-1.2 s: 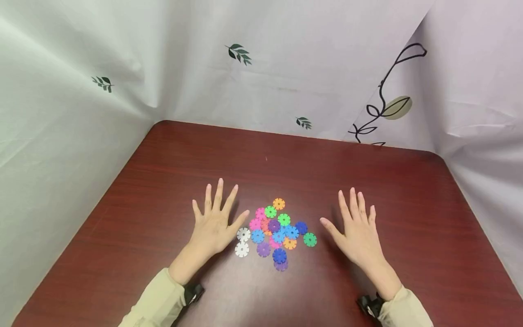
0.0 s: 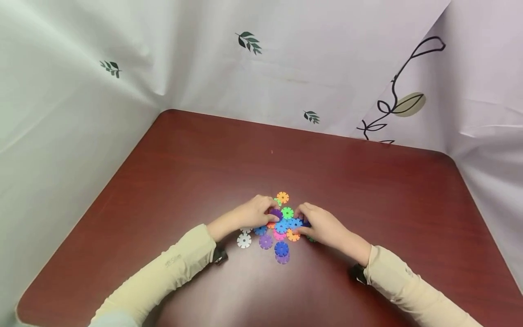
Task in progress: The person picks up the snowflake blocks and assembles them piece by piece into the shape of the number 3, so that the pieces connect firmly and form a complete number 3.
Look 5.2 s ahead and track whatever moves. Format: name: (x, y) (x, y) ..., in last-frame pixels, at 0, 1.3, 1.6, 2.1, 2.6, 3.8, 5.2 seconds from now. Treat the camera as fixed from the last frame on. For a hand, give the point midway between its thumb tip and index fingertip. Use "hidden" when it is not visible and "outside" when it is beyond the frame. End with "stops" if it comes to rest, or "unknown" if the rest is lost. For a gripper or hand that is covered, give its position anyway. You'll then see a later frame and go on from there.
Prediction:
purple snowflake block: (275, 215) (296, 200) (295, 201) (295, 208) (297, 203) (278, 207) (278, 213)
light blue snowflake block: (296, 223) (313, 201) (308, 202) (310, 204) (313, 202) (287, 201) (291, 216)
orange snowflake block: (293, 235) (293, 235) (293, 235) (293, 235) (293, 235) (298, 232) (308, 220)
left hand: (276, 219) (293, 197) (292, 198) (290, 207) (291, 202) (286, 203) (291, 222)
right hand: (291, 229) (311, 204) (309, 207) (311, 208) (313, 206) (291, 226) (305, 218)

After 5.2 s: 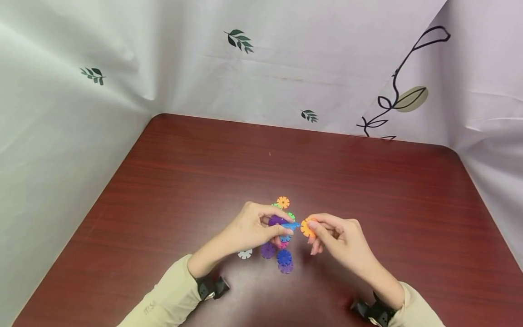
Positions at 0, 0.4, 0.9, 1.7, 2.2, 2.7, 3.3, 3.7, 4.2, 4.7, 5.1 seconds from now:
purple snowflake block: (276, 223) (279, 222) (281, 217) (270, 222) (267, 229) (270, 233) (269, 238) (274, 243) (268, 239) (262, 240) (271, 245)
light blue snowflake block: (291, 225) (292, 226) (291, 229) (280, 217) (276, 222) (279, 227) (281, 231) (284, 233) (279, 229) (272, 230) (283, 235)
orange snowflake block: (309, 227) (307, 227) (303, 227) (293, 212) (289, 217) (293, 221) (295, 225) (296, 224) (292, 223) (286, 222) (296, 228)
dark blue snowflake block: (284, 258) (284, 258) (284, 258) (284, 250) (294, 243) (308, 229) (309, 229) (310, 226) (306, 226) (314, 228) (308, 228)
left hand: (290, 233) (295, 233) (299, 223) (285, 215) (282, 220) (286, 222) (292, 226) (294, 229) (293, 229) (287, 228) (297, 231)
right hand: (305, 228) (303, 227) (300, 222) (283, 255) (289, 251) (307, 238) (308, 234) (306, 231) (302, 236) stops

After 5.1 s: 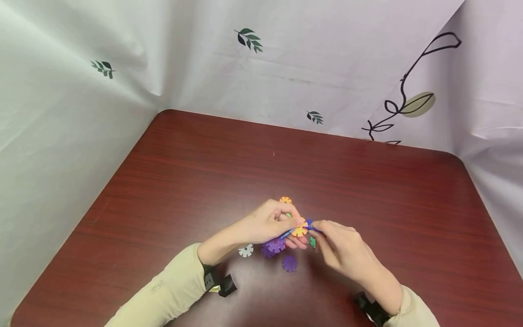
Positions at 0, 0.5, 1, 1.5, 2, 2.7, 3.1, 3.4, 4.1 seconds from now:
purple snowflake block: (275, 244) (273, 242) (274, 241) (265, 234) (269, 232) (271, 229) stops
light blue snowflake block: (287, 234) (284, 231) (284, 229) (274, 222) (279, 224) stops
orange snowflake block: (300, 228) (296, 225) (297, 222) (285, 217) (290, 220) (292, 219) stops
dark blue snowflake block: (314, 228) (312, 224) (311, 221) (298, 213) (303, 219) (304, 216) (306, 214) (305, 216) (305, 219)
green snowflake block: (313, 243) (313, 243) (313, 243) (313, 243) (320, 237) (319, 221) (319, 221) (320, 222) (317, 224)
left hand: (301, 231) (296, 228) (300, 222) (294, 213) (296, 220) (299, 215) (302, 211) stops
right hand: (308, 235) (308, 230) (305, 228) (309, 229) (315, 245) (312, 219) stops

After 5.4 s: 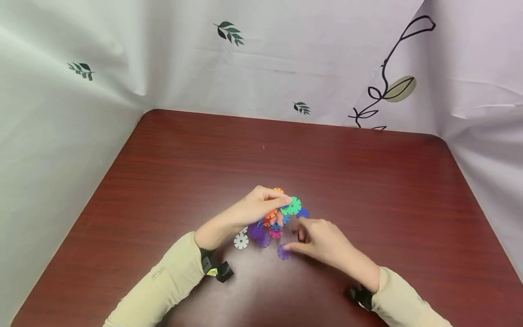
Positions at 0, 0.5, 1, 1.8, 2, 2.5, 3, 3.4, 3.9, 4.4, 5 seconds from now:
purple snowflake block: (284, 253) (284, 250) (286, 250) (300, 228) (300, 220) (304, 216) (307, 213) (307, 211) (307, 213) stops
left hand: (290, 209) (281, 202) (281, 204) (280, 202) (280, 201) (282, 203) (284, 212) (283, 210) (283, 214) (284, 212) (290, 206)
right hand: (288, 244) (282, 255) (284, 257) (293, 236) (297, 226) (303, 222) (307, 217) (306, 216) (306, 217) (304, 220) (304, 223)

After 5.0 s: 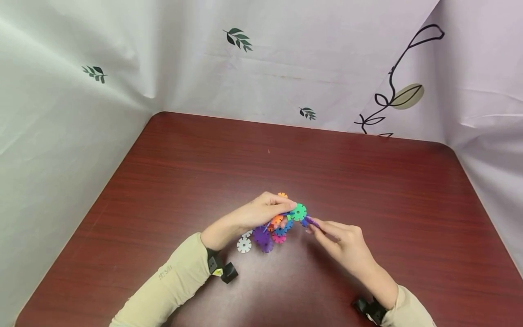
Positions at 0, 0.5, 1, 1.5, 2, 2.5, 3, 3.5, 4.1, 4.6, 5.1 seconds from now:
light blue snowflake block: (267, 226) (269, 226) (269, 229) (270, 230) (271, 228) (275, 227) (277, 225) (275, 222) (274, 227) (264, 227) (257, 223)
orange snowflake block: (277, 220) (279, 218) (279, 220) (280, 220) (280, 217) (281, 215) (284, 214) (283, 211) (282, 216) (272, 219) (266, 215)
dark blue snowflake block: (288, 214) (289, 213) (290, 215) (291, 215) (291, 212) (293, 212) (296, 212) (295, 211) (293, 215) (283, 214) (277, 210)
purple snowflake block: (312, 222) (313, 220) (313, 221) (314, 223) (314, 219) (317, 219) (319, 220) (318, 222) (317, 226) (305, 220) (297, 215)
left hand: (295, 211) (297, 210) (295, 216) (296, 218) (299, 214) (292, 188) (287, 196) (288, 199) (304, 209) (301, 217) (292, 212)

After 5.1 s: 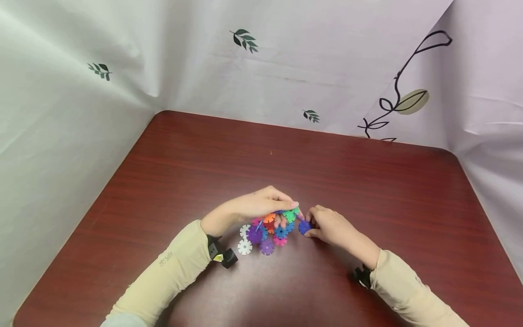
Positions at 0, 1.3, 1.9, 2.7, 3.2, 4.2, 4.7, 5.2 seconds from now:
purple snowflake block: (256, 233) (258, 232) (251, 235) (251, 232) (248, 233) (237, 219) (235, 225) (236, 217)
light blue snowflake block: (260, 225) (263, 225) (255, 226) (258, 222) (255, 224) (245, 210) (242, 216) (245, 209)
orange snowflake block: (270, 217) (272, 216) (260, 216) (266, 210) (265, 211) (254, 198) (251, 204) (255, 196)
dark blue snowflake block: (280, 213) (281, 211) (271, 214) (279, 209) (278, 211) (268, 198) (264, 201) (269, 196)
green snowflake block: (293, 212) (293, 210) (283, 210) (291, 207) (290, 207) (281, 196) (277, 198) (282, 196)
purple snowflake block: (301, 218) (302, 217) (294, 219) (302, 217) (301, 218) (290, 206) stops
dark blue snowflake block: (305, 228) (309, 225) (304, 222) (310, 223) (308, 224) (296, 214) stops
left hand: (296, 215) (298, 212) (295, 203) (300, 208) (303, 226) (294, 215) stops
right hand: (304, 231) (308, 221) (305, 223) (311, 221) (308, 221) (296, 216) (284, 220) (288, 224)

